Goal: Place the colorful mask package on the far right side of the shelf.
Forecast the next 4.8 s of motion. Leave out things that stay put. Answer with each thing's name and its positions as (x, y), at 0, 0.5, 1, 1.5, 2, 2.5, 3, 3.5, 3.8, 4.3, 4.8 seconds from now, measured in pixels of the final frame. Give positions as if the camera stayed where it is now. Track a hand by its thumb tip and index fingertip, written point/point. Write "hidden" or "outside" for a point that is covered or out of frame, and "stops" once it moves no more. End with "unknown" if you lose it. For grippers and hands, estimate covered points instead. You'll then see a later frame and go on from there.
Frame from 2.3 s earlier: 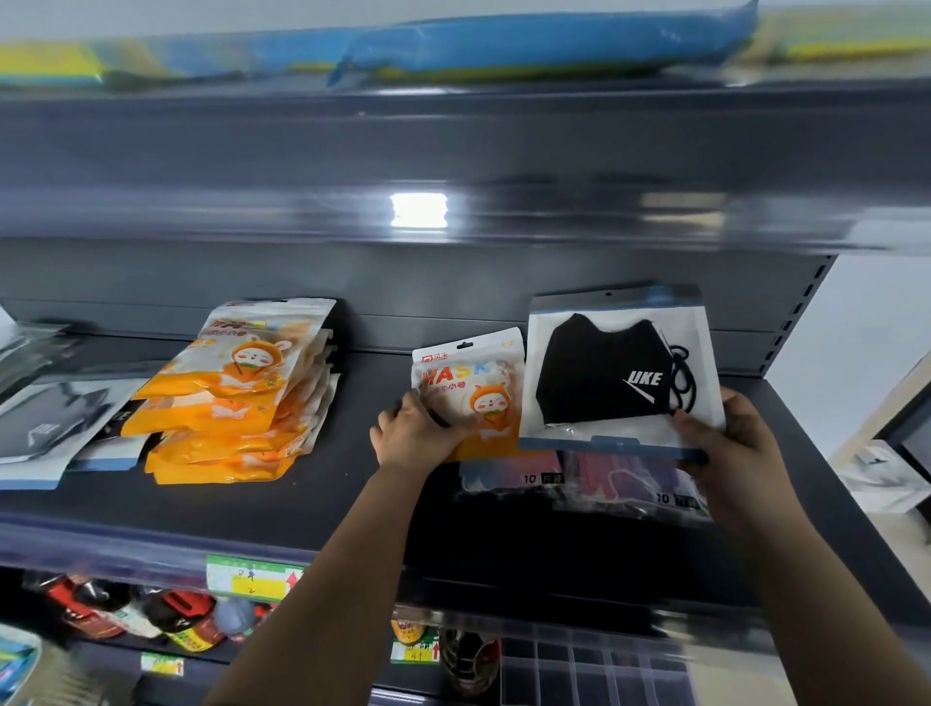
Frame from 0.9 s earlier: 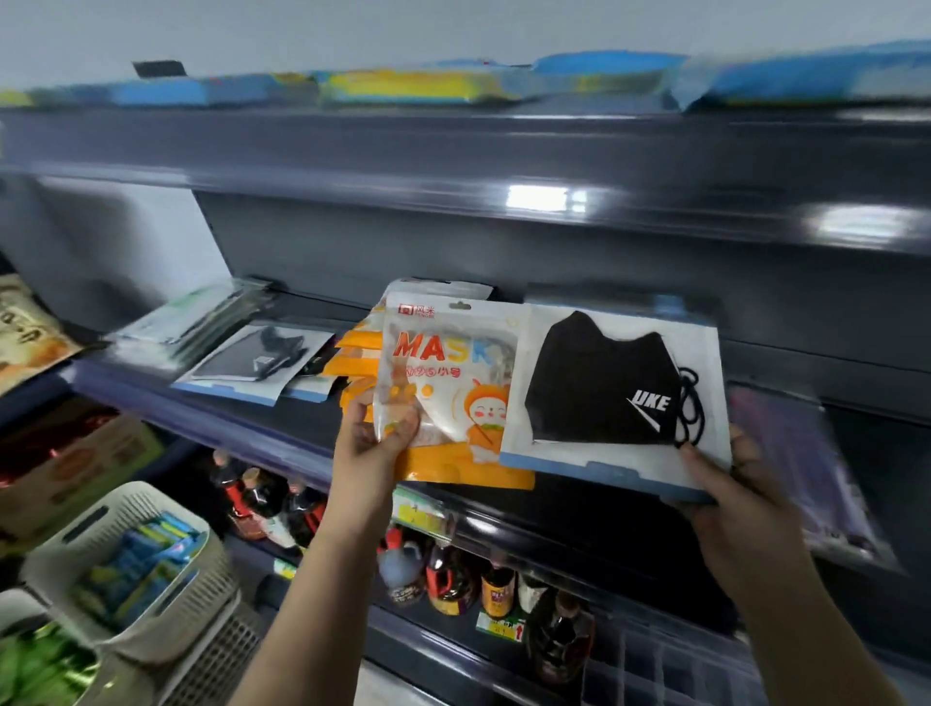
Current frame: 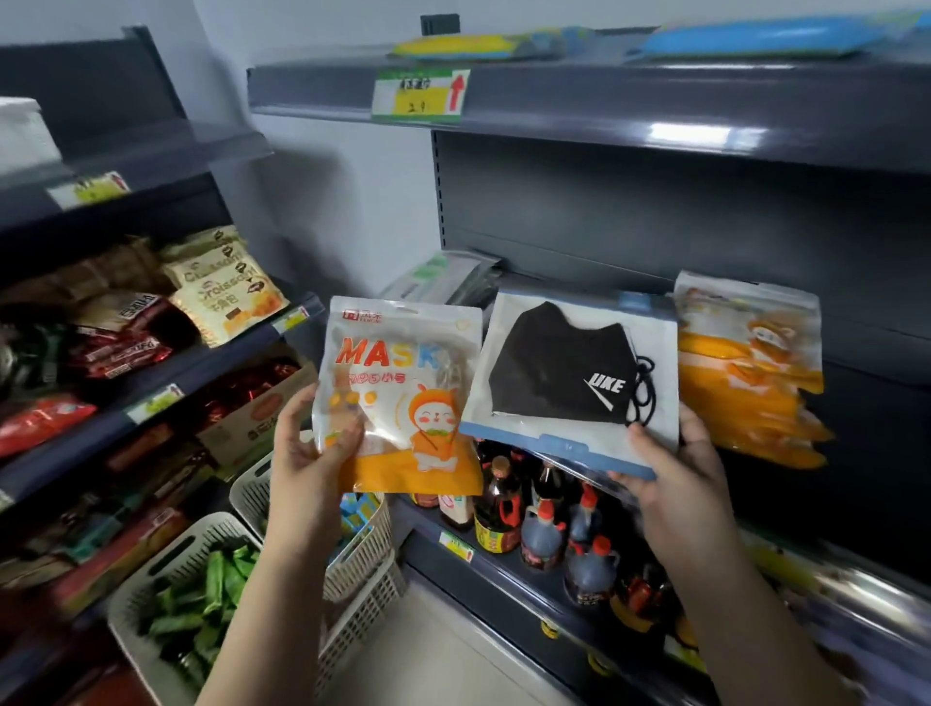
black mask package: (573, 376) (514, 325) (551, 329) (539, 349) (497, 339) stops
orange cartoon mask package: (400, 396) (348, 336) (376, 302) (419, 313) (608, 348) (724, 336) (731, 292) (739, 325) (704, 303) stops
left hand: (361, 424)/(330, 383) (312, 350)/(287, 323) (324, 302)/(311, 278) (353, 298)/(347, 273) (545, 330)/(540, 300) (678, 345)/(668, 297) (684, 299)/(668, 265) (752, 303)/(731, 274) outside outside outside
right hand: (628, 426)/(642, 388) (546, 346)/(564, 325) (537, 337)/(569, 325) (519, 340)/(556, 333) (613, 388)/(642, 354) (781, 392)/(823, 358) (786, 332)/(815, 311) (850, 345)/(873, 333) outside outside outside

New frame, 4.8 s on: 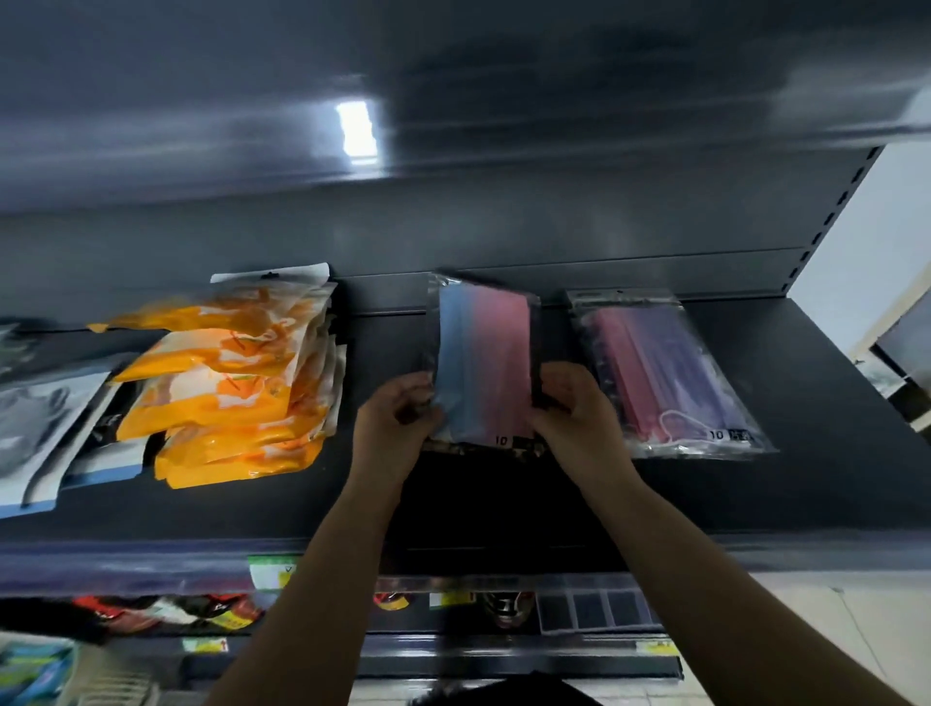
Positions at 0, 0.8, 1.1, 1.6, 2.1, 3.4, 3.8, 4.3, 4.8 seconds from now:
blue and pink mask package: (483, 364) (472, 337) (469, 404) (469, 404) (469, 404) (469, 404) hidden hidden hidden
pink and purple mask package: (669, 376) (669, 376) (669, 376) (649, 373) (694, 364) (711, 326) (578, 342) (482, 391) (494, 349)
white, pink and purple mask package: hidden hidden hidden hidden (619, 383) (548, 325) (458, 393) (407, 369) (420, 307)
left hand: (447, 408)/(437, 376) (417, 413)/(406, 376) (428, 440)/(400, 379) (611, 409)/(593, 371) (598, 418)/(597, 377) (532, 375)/(511, 330) (438, 409)/(415, 378) (420, 405)/(413, 391) (452, 421)/(409, 325)
right hand: (523, 413)/(534, 371) (505, 406)/(510, 369) (538, 397)/(562, 354) (662, 407)/(706, 356) (753, 400)/(761, 369) (776, 391)/(769, 366) (612, 393)/(643, 378) (515, 417)/(559, 373) (487, 426)/(525, 377)

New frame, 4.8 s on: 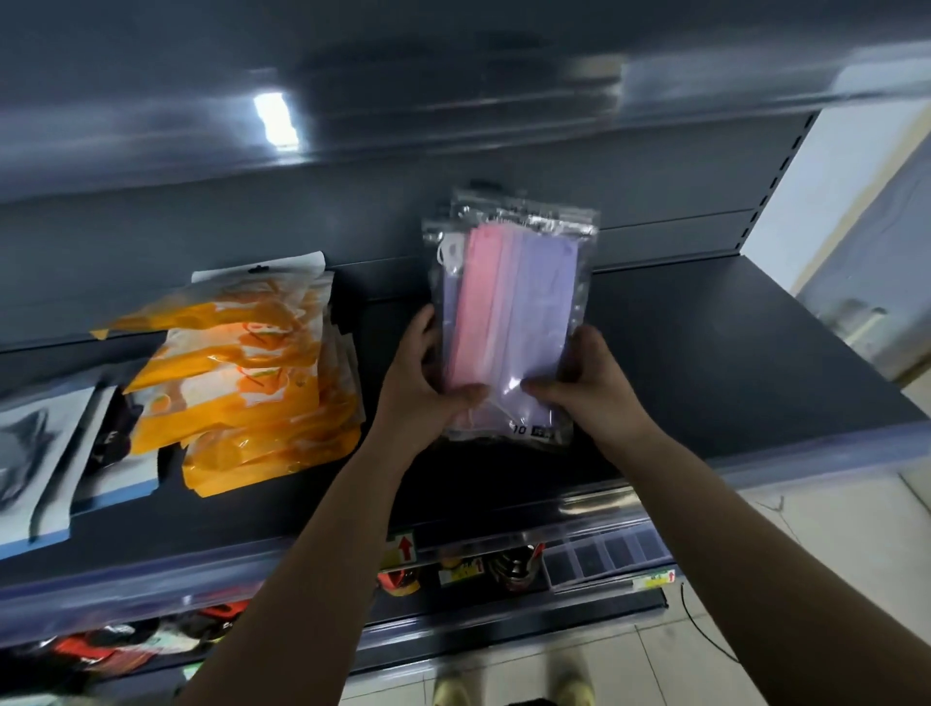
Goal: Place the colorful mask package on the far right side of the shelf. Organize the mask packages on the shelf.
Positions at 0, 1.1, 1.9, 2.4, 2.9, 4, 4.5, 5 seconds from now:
orange cartoon mask package: (218, 306) (218, 306) (218, 306) (218, 306) (218, 306) (218, 306) (218, 306) (255, 292)
pink and purple mask package: (512, 320) (512, 285) (570, 309) (716, 316) (728, 330) (646, 314) stops
left hand: (489, 390)/(431, 304) (497, 328)/(448, 269) (543, 355)/(511, 315) (695, 343)/(650, 314) (712, 338)/(686, 344) (270, 340)/(222, 308) (104, 284)/(124, 303) (204, 333)/(220, 354)
right hand: (520, 391)/(546, 343) (539, 337)/(573, 254) (604, 348)/(628, 284) (744, 337)/(741, 305) (756, 334)/(757, 309) (374, 310)/(368, 282) (290, 278)/(342, 294) (258, 293)/(303, 331)

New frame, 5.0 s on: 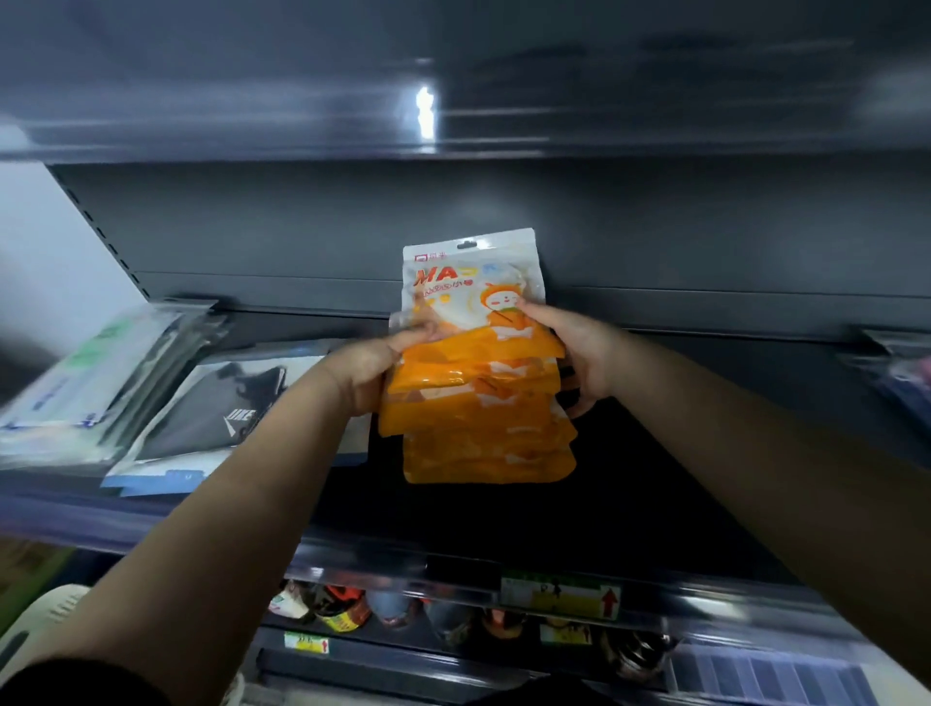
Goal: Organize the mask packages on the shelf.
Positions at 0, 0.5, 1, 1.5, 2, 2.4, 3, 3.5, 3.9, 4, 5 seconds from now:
orange cartoon mask package: (477, 298) (508, 303) (590, 302) (577, 400) (581, 420) (581, 430) (601, 405) (651, 407) (715, 415) (731, 407) (717, 360)
stack of orange mask packages: (480, 400) (518, 426) (570, 305) (584, 301) (583, 306) (588, 309) (606, 295) (669, 290) (738, 297) (756, 285) (725, 428)
left hand: (442, 328)/(446, 350) (479, 340)/(475, 335) (545, 372)/(508, 269) (544, 457)/(517, 355) (537, 455)/(502, 344) (566, 491)/(546, 402) (560, 438)/(510, 328) (676, 433)/(629, 357) (777, 424)/(665, 351) (816, 409)/(683, 340) (776, 309)/(728, 324)
right hand: (503, 300)/(514, 343) (530, 330)/(549, 319) (622, 380)/(633, 284) (626, 460)/(620, 356) (633, 484)/(617, 385) (629, 486)/(616, 404) (636, 462)/(683, 356) (718, 450)/(733, 360) (827, 433)/(811, 367) (838, 429)/(826, 365) (835, 333)/(798, 323)

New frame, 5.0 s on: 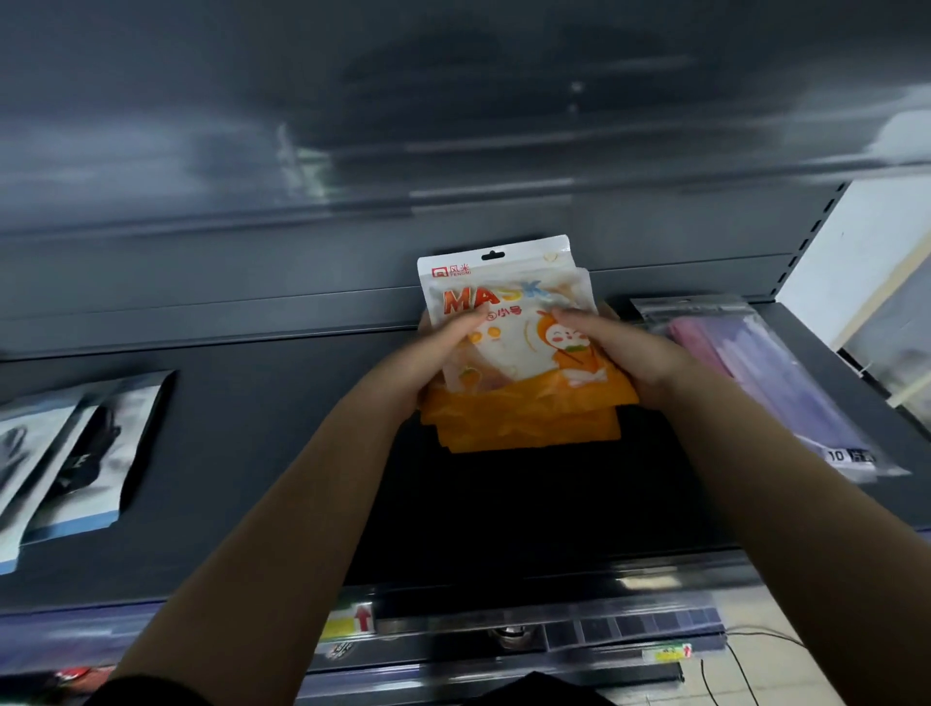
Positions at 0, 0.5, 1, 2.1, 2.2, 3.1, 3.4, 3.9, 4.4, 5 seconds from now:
black mask package: outside outside outside outside outside outside outside outside (16, 480) (45, 427)
orange cartoon mask package: (521, 342) (519, 330) (524, 332) (510, 308) stops
stack of orange mask packages: (527, 408) (527, 407) (532, 408) (502, 367) stops
stack of black mask packages: (80, 459) (80, 459) (80, 459) (80, 459) (80, 459) (80, 459) (80, 459) (73, 455) (104, 461) (137, 408)
left hand: (498, 301)/(483, 315) (483, 333)/(473, 302) (499, 411)/(442, 340) (394, 449)/(364, 373) (344, 462)/(323, 394) outside outside outside outside outside
right hand: (541, 319)/(555, 304) (558, 322)/(574, 281) (538, 480)/(617, 349) (525, 445)/(547, 369) (449, 463)/(453, 396) (58, 586)/(65, 514) outside/(29, 485) (3, 491)/(93, 439) (37, 501)/(105, 464) (71, 494)/(110, 428)

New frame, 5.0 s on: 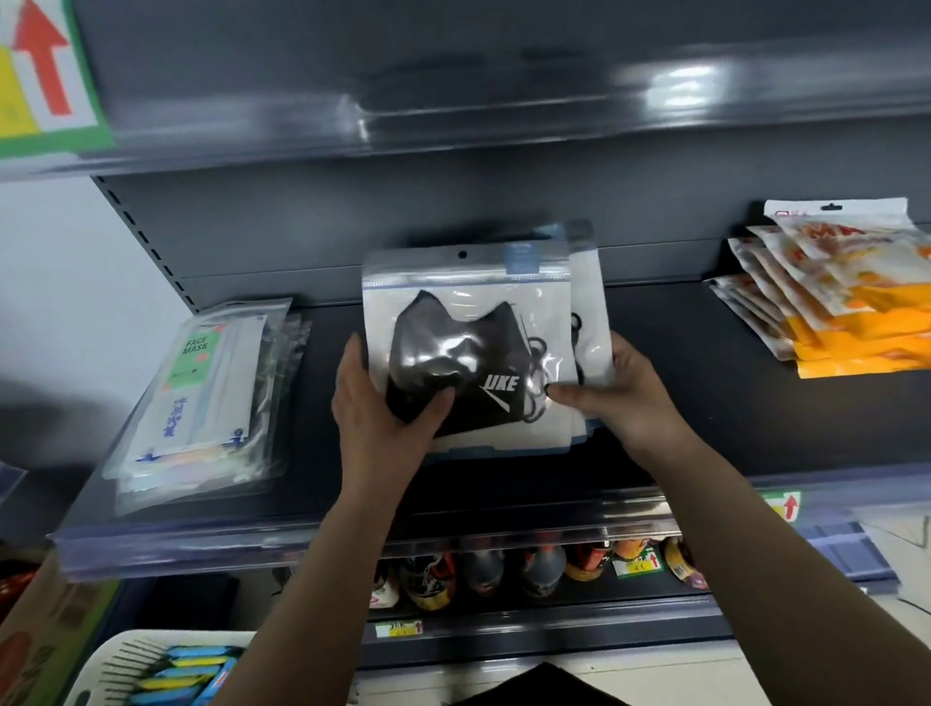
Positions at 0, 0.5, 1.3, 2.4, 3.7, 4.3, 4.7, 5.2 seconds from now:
black mask package: (465, 349) (525, 368) (554, 348) (556, 348) (588, 351) (589, 347) (592, 344) (613, 351)
stack of black mask packages: (582, 328) (534, 271) (556, 256) (562, 261) (585, 436) (591, 416) (594, 403) (649, 405)
left hand: (455, 392)/(374, 335) (474, 402)/(455, 359) (503, 382)/(454, 312) (502, 386)/(463, 323) (550, 393)/(524, 350) (563, 375)/(520, 365) (559, 360)/(505, 320) (461, 422)/(414, 388)
right hand: (548, 397)/(553, 346) (593, 414)/(595, 361) (592, 393)/(638, 307) (588, 393)/(647, 296) (621, 400)/(648, 368) (627, 380)/(643, 356) (627, 365)/(656, 320) (495, 410)/(487, 350)

